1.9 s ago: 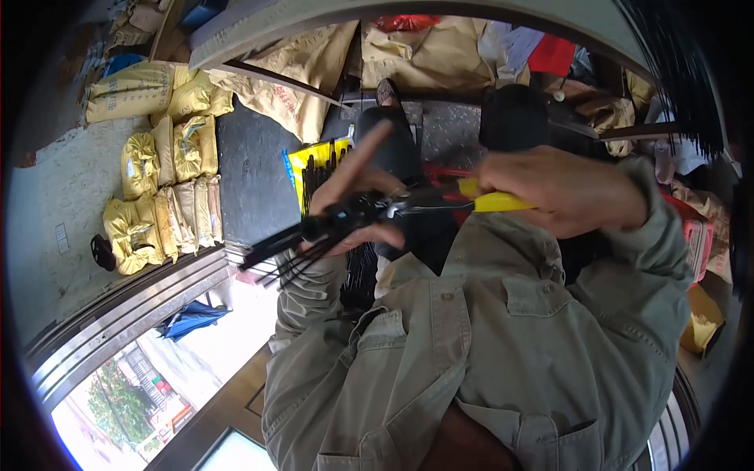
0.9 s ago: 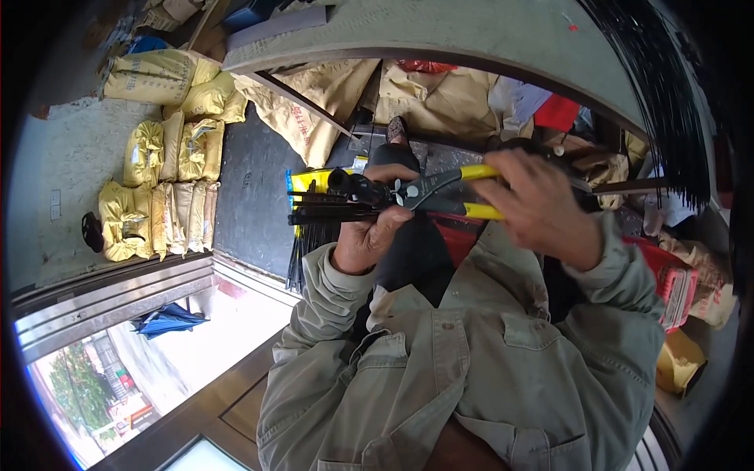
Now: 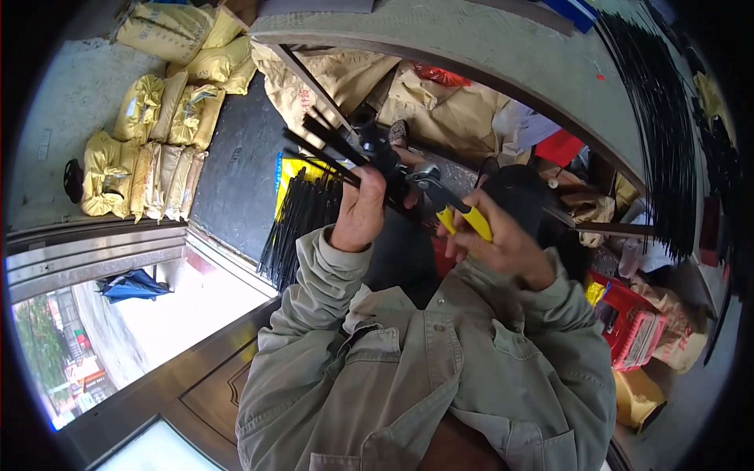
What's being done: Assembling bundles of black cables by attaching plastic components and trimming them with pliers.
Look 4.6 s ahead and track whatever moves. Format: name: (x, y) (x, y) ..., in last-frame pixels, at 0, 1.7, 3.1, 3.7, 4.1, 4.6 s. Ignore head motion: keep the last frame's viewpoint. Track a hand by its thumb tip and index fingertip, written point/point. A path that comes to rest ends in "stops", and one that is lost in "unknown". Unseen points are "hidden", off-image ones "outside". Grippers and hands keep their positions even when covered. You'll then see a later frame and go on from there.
yellow-handled pliers: (451, 208) outside (524, 166) (522, 169) (511, 181) (501, 162)
bundle of black ribs: (356, 159) (356, 148) (396, 233) (390, 221) (395, 220) (396, 217)
left hand: (363, 170)/(409, 161) (372, 139)/(402, 128) (427, 241)/(442, 199) (420, 221)/(431, 190) (419, 219)/(425, 185) (420, 218)/(434, 182)
right hand: (458, 233)/(459, 223) outside (453, 218)/(460, 206) (445, 210)/(451, 200) (451, 203)/(456, 196) (444, 207)/(454, 188)

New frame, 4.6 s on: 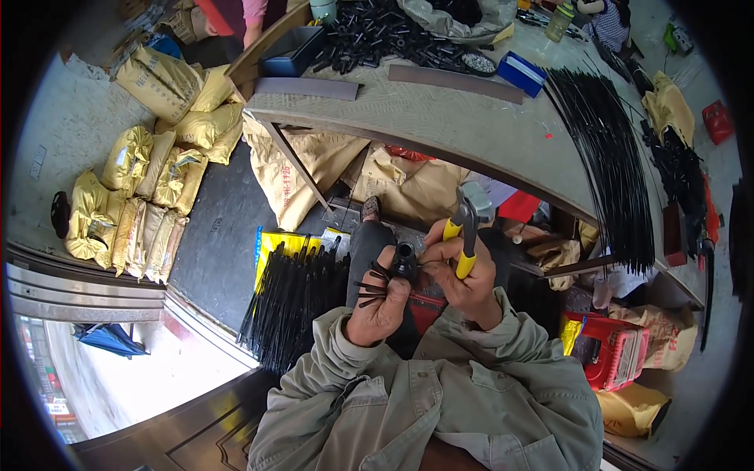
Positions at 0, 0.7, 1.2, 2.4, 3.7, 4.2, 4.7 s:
yellow-handled pliers: (464, 228) (493, 256) (478, 274) (456, 239) (439, 274) (469, 282) (503, 142)
bundle of black ribs: (384, 280) (375, 286) (379, 292) (368, 281) (346, 281) (358, 294) (362, 267)
left hand: (404, 279)/(412, 250) (397, 290)/(423, 263) (397, 292)/(413, 272) (391, 277)/(404, 259) (360, 279)/(396, 255) (369, 306)/(405, 276) (374, 272)/(383, 244)
right hand: (422, 269)/(429, 253) (425, 266)/(433, 260) (424, 277)/(427, 269) (403, 274)/(407, 266) (460, 278)/(456, 261) (491, 307)/(479, 296) (499, 159)/(506, 138)

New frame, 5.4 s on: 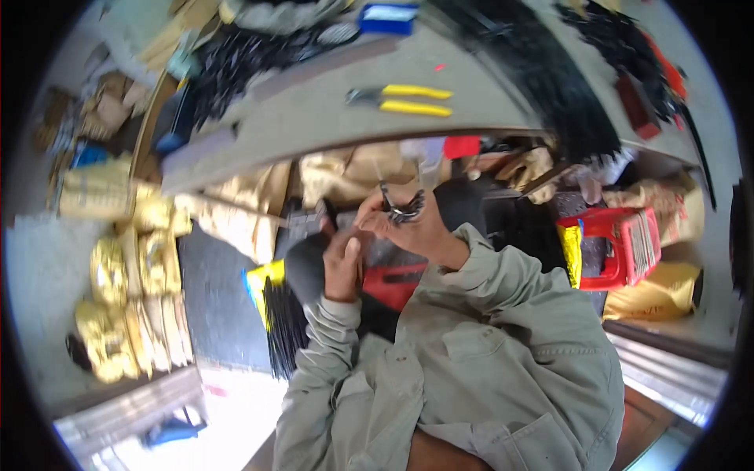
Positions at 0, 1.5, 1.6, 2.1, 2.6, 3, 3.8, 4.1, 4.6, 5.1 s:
bundle of black ribs: (398, 214) (278, 243) (278, 241) (314, 185) (345, 182) (333, 191) (325, 205) (324, 206) (311, 249) (300, 272)
round black plastic cap: hidden hidden (214, 93) (313, 156) (340, 154) (325, 165) (316, 184) (317, 184) (293, 228) (293, 263)
left hand: (359, 243)/(362, 227) (292, 244)/(289, 231) (294, 243)/(290, 227) (334, 186)/(318, 166) (367, 184)/(349, 163) (351, 188)/(333, 173) (321, 205)/(301, 181) (315, 208)/(300, 183) (280, 251)/(281, 225) (274, 278)/(284, 253)
right hand: (365, 220)/(360, 206) (206, 105)/(214, 98) (210, 91)/(212, 89) (322, 160)/(317, 147) (350, 146)/(349, 141) (336, 178)/(338, 161) (336, 185)/(314, 172) (321, 193)/(322, 164) (311, 257)/(320, 232) (313, 300)/(319, 259)

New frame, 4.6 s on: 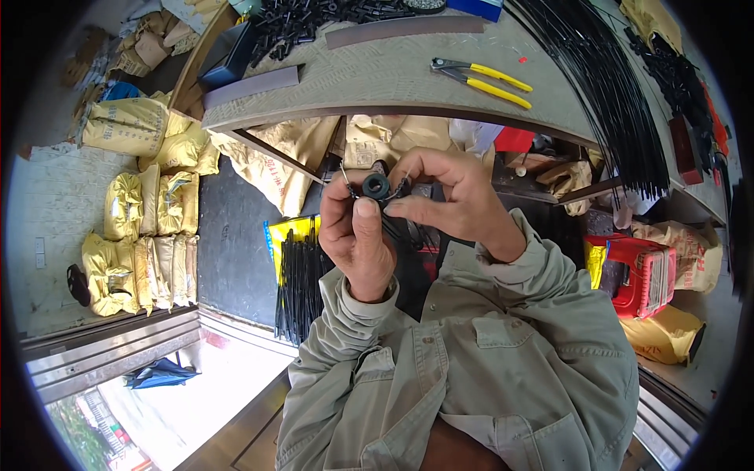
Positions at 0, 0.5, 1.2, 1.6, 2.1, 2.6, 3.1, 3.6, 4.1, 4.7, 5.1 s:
yellow-handled pliers: (476, 78) (476, 78) (476, 78) (476, 78) (476, 78) (476, 78) (468, 71) (418, 200) (422, 231) (452, 237) (476, 276)
bundle of black ribs: (391, 212) (374, 235) (369, 245) (379, 230) (353, 270) (383, 271) (378, 252) (379, 248) (379, 252) (398, 271) (408, 288)
round black plastic cap: (376, 186) (368, 224) (358, 243) (355, 223) (338, 272) (372, 269) (370, 245) (372, 240) (373, 245) (389, 269) (402, 282)
left hand: (361, 207)/(360, 180) (347, 237)/(359, 211) (344, 252)/(350, 234) (348, 237)/(343, 208) (352, 275)/(341, 239) (407, 281)/(393, 247) (390, 253)/(387, 227) (391, 244)/(383, 218) (393, 248)/(381, 212) (431, 291)/(412, 233) (429, 319)/(443, 260)
right hand: (389, 221)/(401, 196) (381, 268)/(394, 225) (376, 265)/(377, 235) (371, 238)/(374, 210) (381, 259)/(375, 248) (400, 255)/(388, 247) (480, 81)/(496, 73) (447, 160)/(429, 153) (457, 226)/(457, 203) (483, 221)/(476, 201) (501, 276)/(480, 234)

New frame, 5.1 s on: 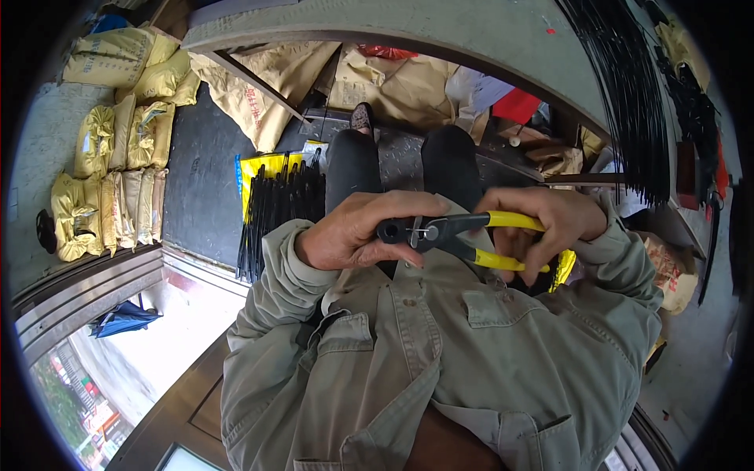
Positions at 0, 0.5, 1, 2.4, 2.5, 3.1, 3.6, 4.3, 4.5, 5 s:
yellow-handled pliers: (481, 238) (474, 229) (448, 181) outside outside (391, 41) (413, 64) (428, 61) (420, 63) (408, 71)
bundle of black ribs: (396, 239) (388, 226) (380, 201) (340, 152) (342, 155) (359, 153) (366, 172) (373, 183) (369, 179) (362, 169)
round black plastic cap: (390, 231) (383, 217) (371, 187) (333, 141) (335, 143) (342, 131) (344, 151) (354, 165) (354, 160) (347, 156)
left hand: (414, 279)/(444, 212) (417, 261)/(430, 196) (393, 200)/(392, 149) (311, 138)/(362, 125) (312, 140)/(363, 126) (321, 132)/(363, 110) (324, 161)/(366, 131) (332, 177)/(378, 141) (325, 176)/(385, 143) (331, 162)/(369, 138)
right hand: (499, 243)/(486, 193) (510, 252)/(494, 207) (469, 191)/(458, 171) outside outside (376, 119)/(371, 115) (378, 144)/(372, 134) (398, 137)/(389, 132) (403, 132)/(391, 130) (384, 131)/(390, 119)

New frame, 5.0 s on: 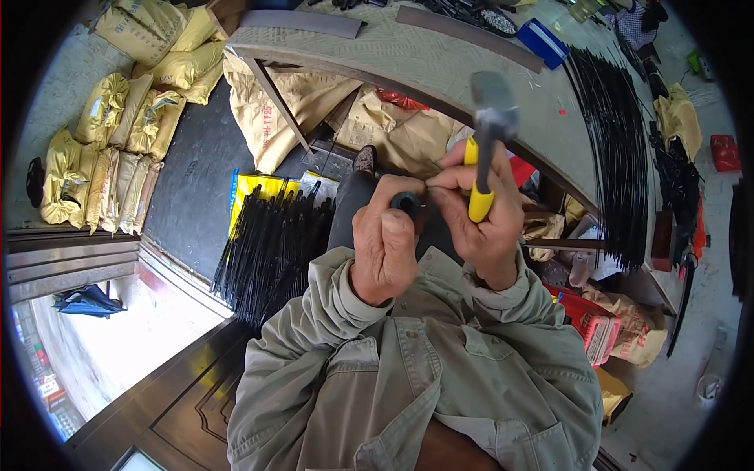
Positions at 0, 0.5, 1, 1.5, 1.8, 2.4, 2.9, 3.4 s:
yellow-handled pliers: (485, 153) (493, 170) (461, 167) (463, 201) (458, 188) (506, 250) (507, 246) (555, 127)
bundle of black ribs: (416, 219) (414, 225) (367, 208) (383, 218) (371, 207) (422, 247) (425, 250) (179, 263)
round black plastic cap: (404, 205) (401, 206) (358, 192) (375, 205) (362, 197) (419, 243) (419, 237) (69, 348)
left hand: (399, 209)/(419, 191) (388, 212)/(415, 187) (338, 197)/(382, 184) (355, 202)/(392, 196) (356, 200)/(388, 179) (404, 259)/(440, 218) (414, 247)/(447, 221) (78, 372)/(77, 297)
right hand: (438, 190)/(444, 181) (423, 213)/(428, 199) (424, 193)/(422, 187) (482, 192)/(476, 175) (495, 185)/(486, 163) (516, 275)/(497, 256) (529, 274)/(514, 259) (554, 136)/(558, 123)

